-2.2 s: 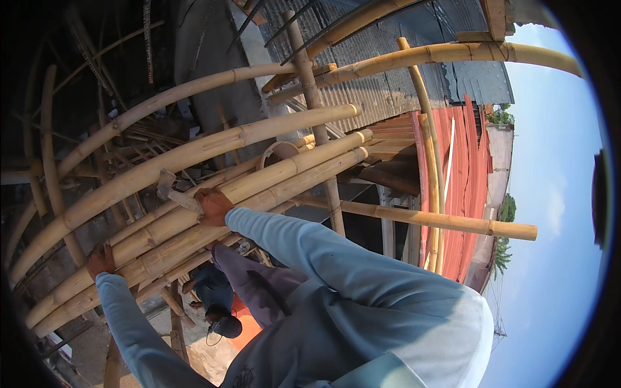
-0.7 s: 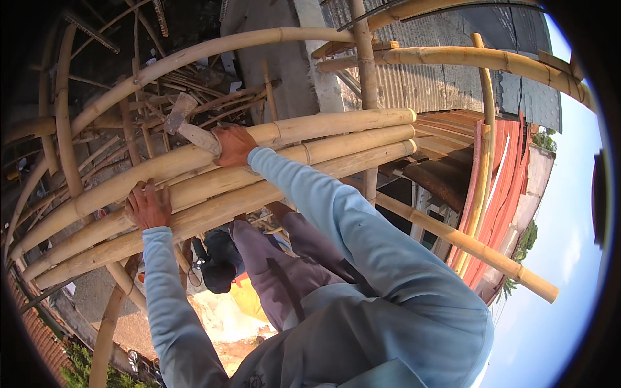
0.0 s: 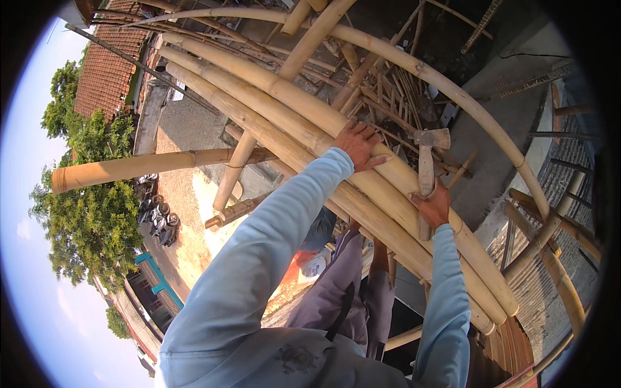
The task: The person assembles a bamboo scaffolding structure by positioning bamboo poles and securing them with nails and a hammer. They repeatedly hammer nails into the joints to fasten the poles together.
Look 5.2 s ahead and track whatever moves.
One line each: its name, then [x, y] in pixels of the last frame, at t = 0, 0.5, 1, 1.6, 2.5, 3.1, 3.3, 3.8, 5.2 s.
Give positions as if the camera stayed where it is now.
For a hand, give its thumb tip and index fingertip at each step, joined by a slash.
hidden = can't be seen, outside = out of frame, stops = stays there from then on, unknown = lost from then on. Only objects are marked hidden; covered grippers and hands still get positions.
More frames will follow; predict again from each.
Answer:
wooden-handled hatchet hammer: [426, 170] [424, 167] [473, 242] [413, 294] [391, 310] [453, 306] [492, 287] [502, 277] [508, 276]
thick bamboo pole: [364, 147] [361, 140] [436, 207] [454, 226] [457, 223] [463, 236] [460, 230] [459, 222] [453, 224]
left hand: [386, 159]/[377, 138] [396, 164]/[387, 147] [378, 150]/[376, 136] [419, 173]/[424, 145] [426, 188]/[437, 167] [449, 226]/[448, 203] [452, 226]/[448, 202] [453, 231]/[448, 209] [455, 236]/[456, 214]
right hand: [412, 194]/[426, 182] [411, 191]/[423, 179] [449, 255]/[464, 260] [397, 290]/[401, 297] [378, 310]/[382, 313] [434, 306]/[446, 310] [473, 290]/[492, 291] [485, 280]/[498, 277] [491, 284]/[505, 286]

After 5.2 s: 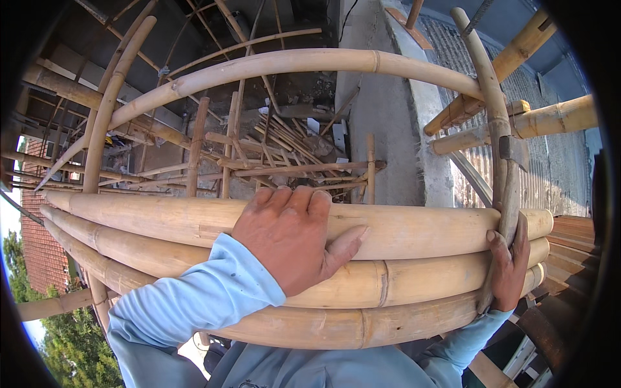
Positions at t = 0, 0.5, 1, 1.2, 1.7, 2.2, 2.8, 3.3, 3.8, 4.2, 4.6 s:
wooden-handled hatchet hammer: [508, 199] [503, 154] [491, 112] [500, 117] [506, 189] [458, 243] [377, 234] [362, 236] [380, 236] [373, 238] [380, 233]
thick bamboo pole: [286, 225] [150, 181] [139, 156] [163, 150] [365, 202] [474, 263] [462, 268] stops
left hand: [348, 240]/[316, 204] [383, 211]/[355, 198] [406, 199]/[382, 172] [428, 185]/[404, 156] [443, 223]/[443, 183] [450, 194]/[460, 204] [437, 174]/[433, 197] [437, 170]/[424, 185] [442, 181]/[429, 198] [443, 183]/[428, 193] [442, 180]/[439, 195]
right hand: [495, 239]/[516, 215] [509, 199]/[522, 178] [519, 169]/[532, 156] [520, 182]/[532, 173] [515, 243]/[525, 245] [397, 320]/[427, 308] [417, 254]/[416, 248] [399, 227]/[398, 225] [396, 229]/[395, 228] [392, 241]/[395, 240] [407, 272]/[402, 269]

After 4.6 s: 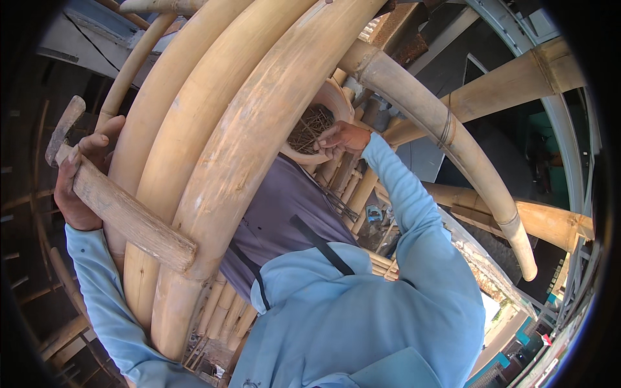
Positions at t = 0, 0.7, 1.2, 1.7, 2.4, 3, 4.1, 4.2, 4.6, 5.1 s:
wooden-handled hatchet hammer: [112, 202] [109, 188] [96, 176] outside outside hidden hidden hidden outside outside
metal nail: [321, 144] [65, 162] [61, 149] [60, 143] outside outside outside outside outside outside
left hand: [68, 160]/[105, 140] [72, 167]/[103, 137] [59, 163]/[88, 110] [96, 144]/[100, 122] outside outside outside outside outside outside
right hand: [320, 143]/[318, 148] [138, 127]/[154, 117] [101, 205]/[117, 189] outside outside outside unknown

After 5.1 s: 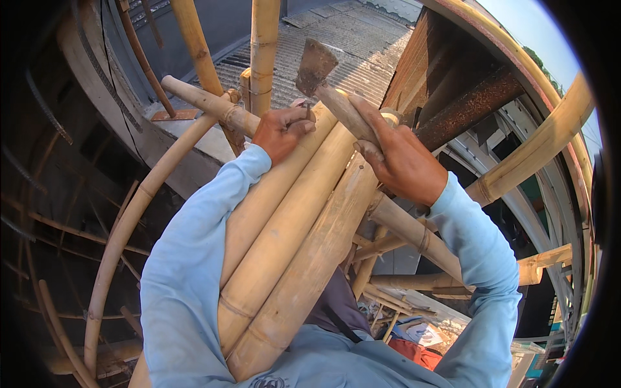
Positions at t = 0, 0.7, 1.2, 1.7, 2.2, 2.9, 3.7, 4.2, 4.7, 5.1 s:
wooden-handled hatchet hammer: [342, 109] [375, 67] [350, 117] [406, 113] [331, 127] [358, 122] [342, 115] [362, 92] [360, 88] [446, 66]
thick bamboo pole: [241, 228] [241, 228] [241, 228] [229, 239] [226, 242] stops
metal nail: [309, 112] [307, 109] [304, 122] [306, 126] stops
left hand: [309, 124]/[309, 123] [307, 118]/[308, 124] [300, 137]/[289, 119] [285, 187]/[288, 180] [285, 185]/[290, 179] stops
right hand: [361, 131]/[359, 73] [372, 120]/[379, 67] [372, 163]/[373, 111] [404, 161]/[420, 115] [357, 156]/[353, 118] [357, 144]/[364, 113] [364, 148]/[359, 108] [372, 141]/[379, 97] [364, 151]/[367, 108] [385, 116]/[410, 74]

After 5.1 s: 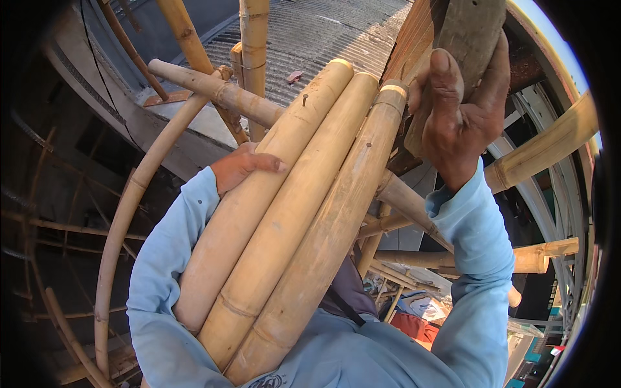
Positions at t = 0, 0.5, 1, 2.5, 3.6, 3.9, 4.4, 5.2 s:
wooden-handled hatchet hammer: [471, 39] [341, 113] [345, 95] [358, 111] [418, 209] [391, 140] [334, 176] outside
left hand: [283, 167]/[293, 159] [283, 168]/[290, 160] [283, 164]/[293, 160] [283, 163]/[290, 156] [287, 269]/[294, 242] [245, 288]/[226, 258] [158, 344]/[148, 343] outside/[203, 379]
right hand: [399, 90]/[427, 43] [379, 135]/[383, 93] [369, 123]/[372, 83] [379, 130]/[380, 102] [396, 227]/[412, 213] [371, 163]/[371, 139] [328, 214]/[323, 190] outside/[272, 375]

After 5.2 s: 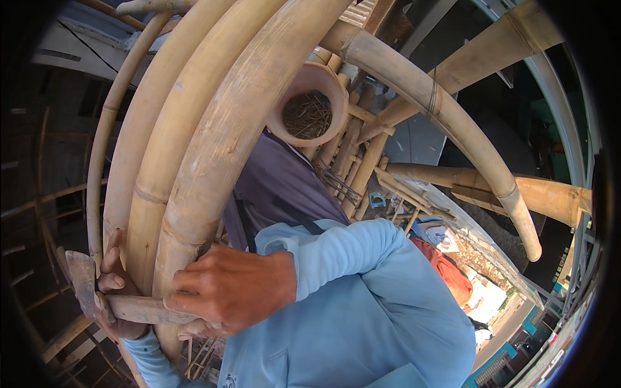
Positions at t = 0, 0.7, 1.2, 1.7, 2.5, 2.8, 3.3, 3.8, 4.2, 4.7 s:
wooden-handled hatchet hammer: [136, 307] [159, 314] [155, 321] [157, 325] [157, 340] [158, 336] [160, 321] stops
left hand: [96, 303]/[122, 286] [105, 305]/[131, 287] [105, 312]/[126, 291] [109, 318]/[128, 299] [106, 324]/[125, 313] [108, 322]/[125, 308] [110, 312]/[126, 290] stops
right hand: [198, 312]/[192, 289] [312, 102]/[304, 100] [317, 119]/[316, 115] [304, 111]/[303, 111] [307, 108]/[305, 105] [305, 106]/[303, 107] [306, 110]/[305, 109] [312, 113]/[306, 113] [312, 104]/[310, 102] [313, 100]/[310, 97]

